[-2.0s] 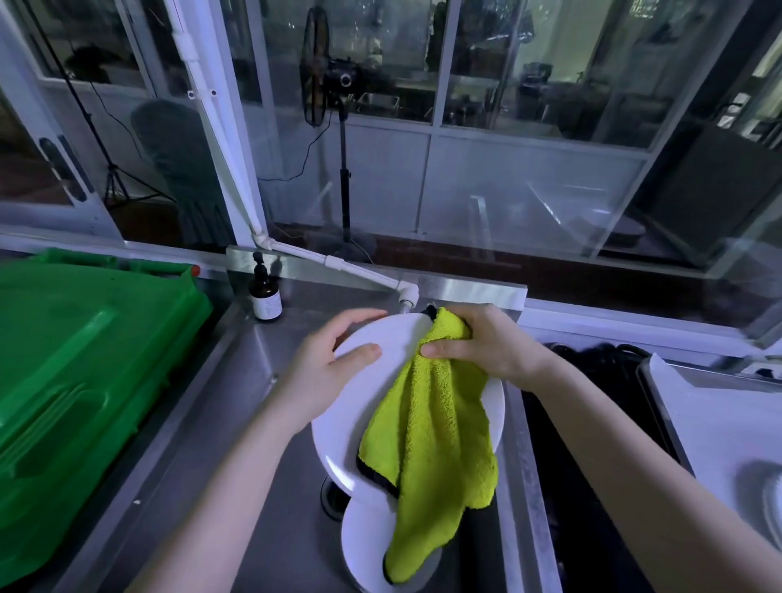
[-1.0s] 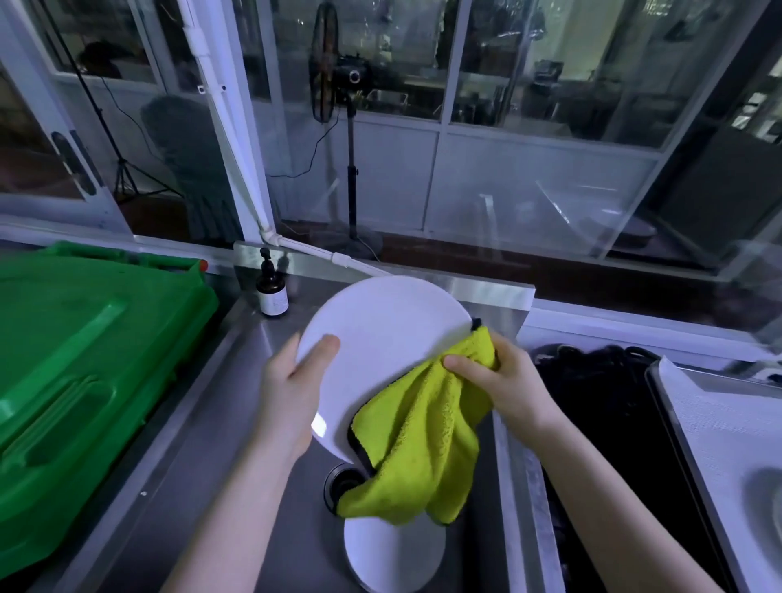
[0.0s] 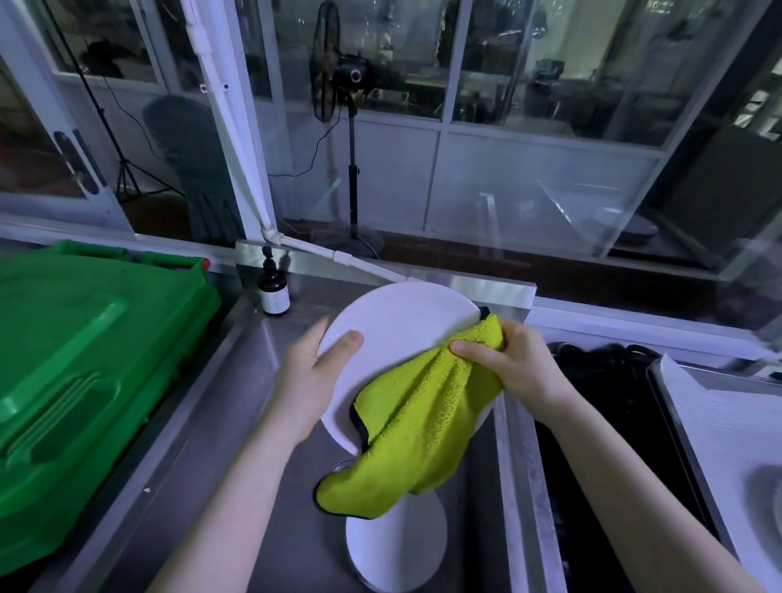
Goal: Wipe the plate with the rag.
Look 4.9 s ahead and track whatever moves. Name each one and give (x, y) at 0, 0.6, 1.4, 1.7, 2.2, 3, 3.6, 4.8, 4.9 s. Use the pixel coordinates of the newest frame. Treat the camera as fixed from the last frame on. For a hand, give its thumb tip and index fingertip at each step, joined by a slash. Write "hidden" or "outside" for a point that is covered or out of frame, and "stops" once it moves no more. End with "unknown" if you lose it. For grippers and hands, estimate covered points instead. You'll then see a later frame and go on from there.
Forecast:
white round plate: (408, 374) (395, 377) (414, 361) (422, 388) (405, 378) (421, 376) (419, 362) (423, 371) (420, 375)
yellow-green rag with dark backing: (415, 418) (418, 449) (413, 414) (445, 400) (432, 434) (438, 408) (429, 410) (429, 405) (423, 418)
left hand: (359, 333)/(367, 329) (344, 334)/(348, 338) (354, 344)/(362, 337) (392, 335)/(365, 356) (358, 332)/(344, 357) (383, 335)/(356, 356) (365, 342)/(369, 338) (359, 354)/(360, 361) (354, 351)/(355, 366)
right hand: (451, 348)/(460, 340) (451, 368)/(454, 355) (467, 345)/(466, 342) (423, 341)/(459, 325) (457, 361)/(460, 348) (445, 336)/(470, 329) (469, 335)/(470, 326) (461, 340)/(473, 339) (467, 349)/(472, 343)

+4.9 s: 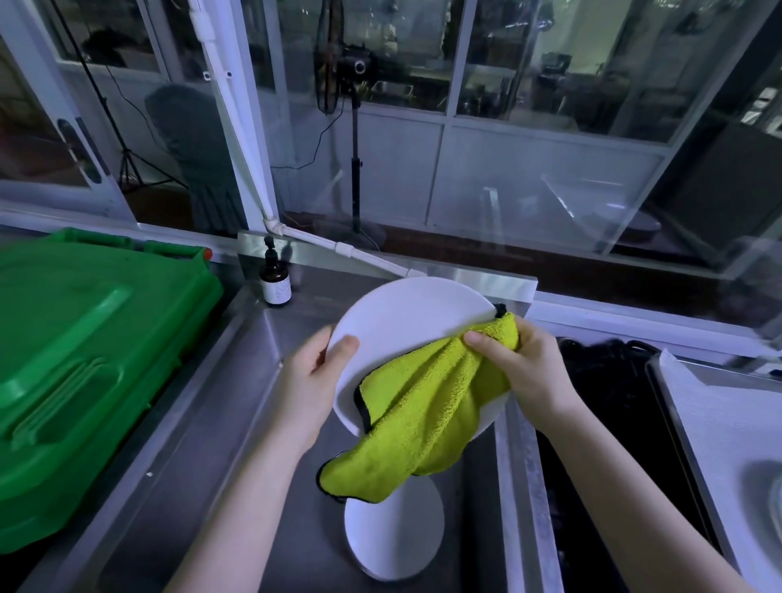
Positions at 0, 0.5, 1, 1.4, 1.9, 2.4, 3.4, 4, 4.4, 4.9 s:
white round plate: (419, 363) (414, 374) (396, 386) (402, 351) (386, 342) (392, 343) (412, 377) (410, 369) (393, 340) (386, 350)
yellow-green rag with dark backing: (422, 406) (430, 401) (411, 416) (392, 429) (377, 450) (388, 431) (423, 420) (426, 421) (405, 392) (412, 463)
left hand: (354, 339)/(356, 354) (373, 327)/(369, 307) (365, 368)/(360, 355) (352, 343)/(344, 314) (324, 333)/(321, 300) (337, 334)/(333, 301) (362, 364)/(367, 328) (358, 355)/(359, 322) (335, 327)/(332, 293) (325, 334)/(322, 301)
right hand: (466, 338)/(472, 333) (424, 348)/(447, 336) (413, 412)/(404, 383) (381, 420)/(388, 377) (406, 367)/(416, 322) (410, 351)/(422, 303) (421, 324)/(424, 292) (412, 322)/(419, 287) (372, 425)/(379, 366) (454, 365)/(462, 320)

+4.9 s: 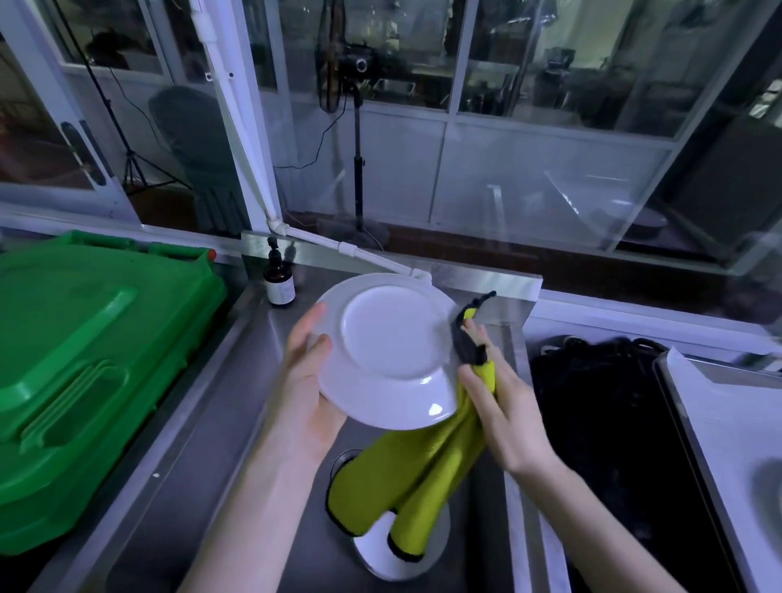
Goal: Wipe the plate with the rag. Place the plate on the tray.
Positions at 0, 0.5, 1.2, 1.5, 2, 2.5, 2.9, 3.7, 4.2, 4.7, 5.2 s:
white round plate: (391, 351) (416, 346) (398, 339) (400, 340) (409, 326) (493, 343) (678, 391) outside outside outside outside
yellow-green rag with dark backing: (418, 465) (430, 387) (465, 464) (512, 471) (484, 452) (558, 487) outside outside outside outside outside
left hand: (330, 336)/(326, 302) (357, 327)/(359, 294) (341, 325)/(334, 294) (333, 323)/(327, 296) (328, 275)/(342, 280) (405, 332)/(411, 309) (568, 359)/(579, 339) outside outside outside outside
right hand: (459, 366)/(467, 320) (391, 342)/(391, 296) (490, 406)/(482, 364) (472, 389)/(463, 342) (475, 337)/(486, 348) (572, 364)/(583, 349) outside outside outside outside outside

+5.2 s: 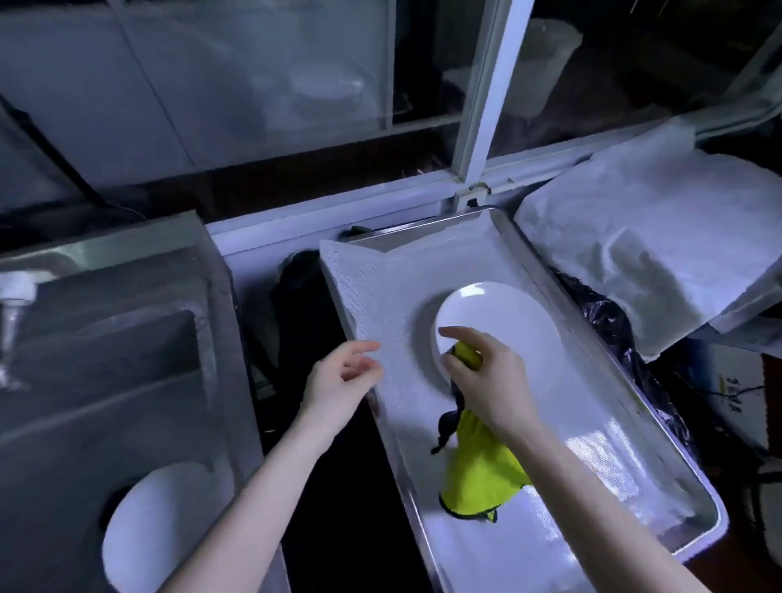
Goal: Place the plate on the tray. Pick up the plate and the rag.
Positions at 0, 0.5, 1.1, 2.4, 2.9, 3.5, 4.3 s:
yellow-green rag with dark backing: (481, 452) (142, 442) (38, 542) (79, 512) (182, 558) (208, 554) (116, 553)
white round plate: (162, 528) (162, 528) (162, 528) (162, 528) (161, 526) (179, 525) (98, 506)
left hand: (382, 371)/(383, 347) (139, 488)/(137, 460) (31, 532)/(10, 515) (65, 489)/(46, 479) (91, 566)/(89, 540) (100, 574)/(102, 537) (6, 533)/outside
right hand: (449, 357)/(438, 331) (100, 346)/(87, 336) (47, 536)/(86, 508) (92, 465)/(94, 472) (167, 513)/(179, 501) (201, 511)/(202, 481) (122, 502)/(101, 467)

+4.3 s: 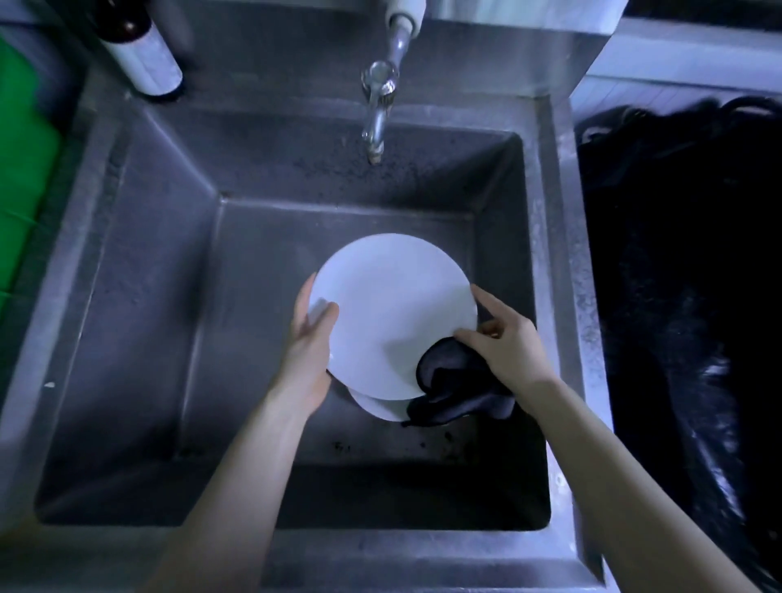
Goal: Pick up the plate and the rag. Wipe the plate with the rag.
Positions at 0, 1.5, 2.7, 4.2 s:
yellow-green rag with dark backing: (458, 385) hidden outside (691, 235)
white round plate: (392, 317) outside outside outside

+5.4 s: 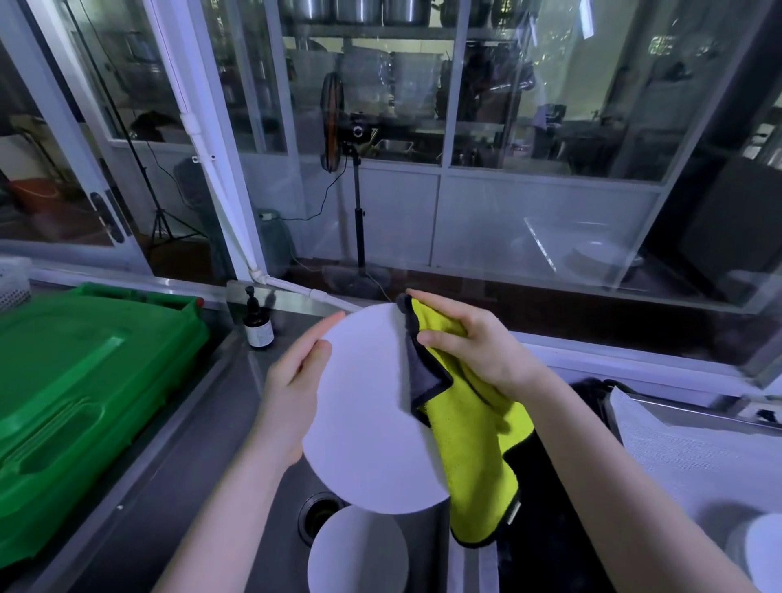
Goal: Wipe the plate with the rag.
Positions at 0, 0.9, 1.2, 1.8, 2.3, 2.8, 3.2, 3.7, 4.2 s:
yellow-green rag with dark backing: (467, 422) (442, 438) (409, 458) (420, 457) (462, 434) (445, 428) (444, 429) (469, 429) (432, 421)
white round plate: (393, 408) (382, 413) (383, 381) (383, 383) (393, 418) (397, 384) (386, 362) (388, 414) (393, 365)
left hand: (322, 341)/(339, 313) (323, 343)/(324, 326) (324, 365)/(322, 344) (325, 347)/(331, 333) (381, 352)/(377, 329) (344, 351)/(345, 322) (327, 335)/(328, 306) (377, 346)/(387, 311) (333, 328)/(339, 302)
right hand: (418, 340)/(410, 290) (425, 351)/(417, 340) (439, 360)/(433, 361) (443, 367)/(438, 361) (418, 353)/(433, 360) (438, 328)/(447, 337) (454, 351)/(446, 343) (415, 347)/(432, 359) (445, 321)/(445, 327)

